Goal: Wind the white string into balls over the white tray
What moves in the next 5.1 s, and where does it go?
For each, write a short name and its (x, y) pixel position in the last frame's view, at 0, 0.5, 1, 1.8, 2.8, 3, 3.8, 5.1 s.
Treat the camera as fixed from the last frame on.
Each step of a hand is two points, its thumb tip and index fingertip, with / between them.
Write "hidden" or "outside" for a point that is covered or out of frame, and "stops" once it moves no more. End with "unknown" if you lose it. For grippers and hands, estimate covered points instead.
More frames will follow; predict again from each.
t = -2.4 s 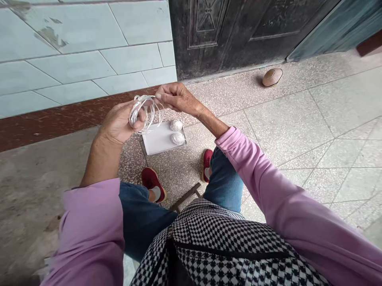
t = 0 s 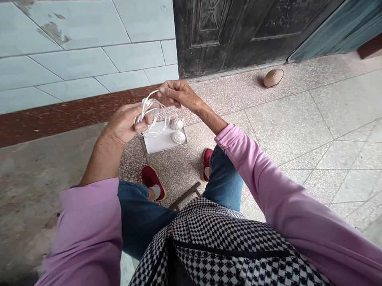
white string bundle: (150, 112) (151, 117) (156, 120) (158, 114) (88, 97) (93, 101) (157, 122) (158, 124)
left hand: (151, 105)/(153, 110) (150, 107)/(156, 111) (156, 109)/(154, 117) (148, 96)/(147, 111) (45, 85)/(46, 69) (63, 88)/(68, 82) (149, 101)/(148, 114) (160, 111)/(154, 120)
right hand: (148, 85)/(160, 97) (158, 78)/(173, 96) (153, 104)/(156, 102) (146, 97)/(158, 106) (156, 133)/(154, 133) (156, 142)/(152, 143) (152, 86)/(167, 106) (151, 106)/(158, 113)

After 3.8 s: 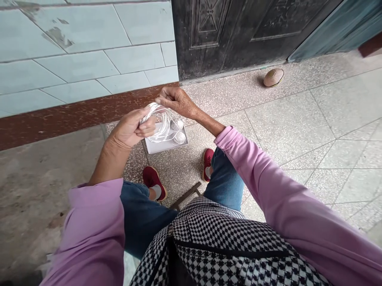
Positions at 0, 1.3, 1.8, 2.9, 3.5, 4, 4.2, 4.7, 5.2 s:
white string bundle: (157, 122) (159, 125) (157, 122) (164, 106) (158, 113) (157, 104) (159, 109) (147, 103) (147, 96)
left hand: (150, 102)/(148, 115) (160, 111)/(154, 121) (158, 109)/(158, 119) (167, 109)/(163, 112) (151, 116)/(151, 121) (160, 118)/(160, 122) (160, 120)/(156, 126) (143, 104)/(144, 110) (150, 91)/(151, 93)
right hand: (153, 87)/(167, 107) (152, 106)/(159, 114) (150, 104)/(149, 87) (152, 87)/(152, 91) (163, 119)/(168, 116) (157, 102)/(147, 92) (169, 104)/(153, 91) (154, 108)/(159, 102) (148, 97)/(150, 95)

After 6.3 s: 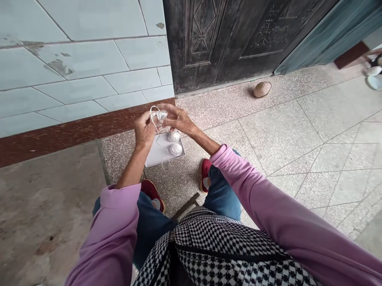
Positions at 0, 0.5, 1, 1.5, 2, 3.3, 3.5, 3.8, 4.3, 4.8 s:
white string bundle: (159, 116) (161, 118) (162, 121) (159, 119) (156, 123) (158, 119) (159, 126) (166, 120) (167, 127) (163, 119)
left hand: (160, 110)/(156, 115) (161, 112)/(156, 115) (164, 119)/(160, 122) (162, 118)/(155, 118) (161, 120)/(153, 121) (160, 119)/(151, 118) (166, 127)/(158, 125) (164, 127)/(156, 119) (167, 132)/(163, 126) (166, 124)/(160, 118)
right hand: (153, 119)/(155, 109) (148, 111)/(161, 114) (148, 113)/(161, 119) (158, 114)/(162, 115) (157, 132)/(164, 135) (148, 124)/(164, 135) (154, 116)/(167, 128) (154, 113)/(170, 123) (159, 113)/(173, 123) (150, 121)/(162, 124)

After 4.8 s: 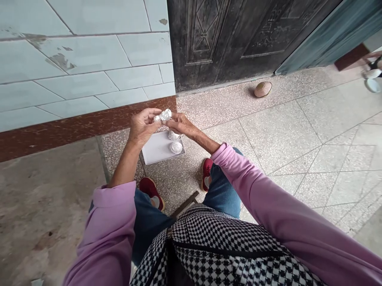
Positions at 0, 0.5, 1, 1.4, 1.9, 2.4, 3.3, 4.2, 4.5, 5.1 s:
white string bundle: (164, 116) (160, 122) (167, 123) (159, 121) (169, 126) (165, 126) (166, 118) (152, 108) (132, 102) (118, 100)
left hand: (167, 121)/(160, 115) (167, 123)/(160, 122) (170, 127)/(165, 127) (165, 124)/(156, 121) (170, 133)/(166, 126) (166, 131)/(163, 126) (163, 124)/(155, 118) (155, 117)/(144, 111) (140, 108)/(133, 109) (122, 105)/(119, 110)
right hand: (151, 118)/(163, 122) (161, 127)/(166, 130) (156, 111)/(174, 119) (157, 127)/(168, 131) (153, 114)/(174, 120) (154, 118)/(168, 125) (159, 109)/(169, 120) (153, 117)/(165, 128) (144, 132)/(155, 138) (160, 118)/(165, 125)

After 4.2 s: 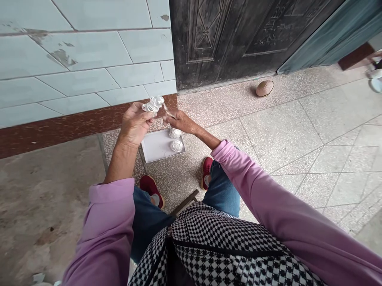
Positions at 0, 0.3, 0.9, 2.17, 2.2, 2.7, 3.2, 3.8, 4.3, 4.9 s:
white string bundle: (153, 105) (133, 99) (120, 97) (169, 123) (169, 123) (164, 118) (162, 114) (151, 111) (168, 120) (168, 117)
left hand: (156, 114)/(145, 108) (141, 105)/(134, 106) (123, 101)/(121, 107) (169, 125)/(160, 120) (169, 125)/(160, 118) (168, 121)/(161, 111) (165, 110)/(157, 112) (160, 112)/(152, 108) (170, 116)/(168, 115) (170, 122)/(167, 115)
right hand: (154, 114)/(166, 125) (145, 130)/(156, 135) (161, 116)/(166, 123) (156, 105)/(173, 116) (155, 106)/(173, 116) (155, 106)/(172, 113) (154, 105)/(170, 112) (153, 120)/(163, 127) (156, 101)/(175, 110) (158, 102)/(175, 109)

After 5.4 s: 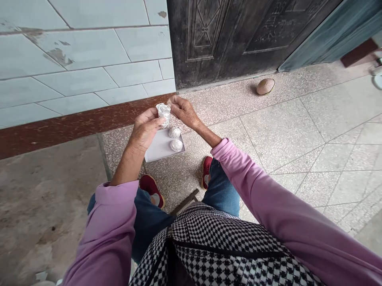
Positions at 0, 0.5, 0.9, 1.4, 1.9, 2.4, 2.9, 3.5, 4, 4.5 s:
white string bundle: (164, 114) (144, 108) (165, 118) (150, 110) (147, 111) (149, 113) (165, 116) (160, 111) (149, 109) (163, 114)
left hand: (167, 117)/(160, 111) (152, 109)/(142, 108) (166, 122)/(161, 118) (154, 108)/(146, 108) (149, 108)/(142, 111) (154, 112)/(144, 112) (165, 113)/(162, 114) (164, 109)/(156, 109) (155, 107)/(144, 107) (167, 111)/(161, 113)
right hand: (158, 101)/(169, 109) (152, 126)/(161, 131) (153, 96)/(173, 112) (154, 114)/(164, 122) (157, 133)/(164, 138) (150, 128)/(162, 133) (157, 96)/(175, 107) (154, 97)/(170, 112) (155, 124)/(160, 130) (157, 96)/(173, 108)

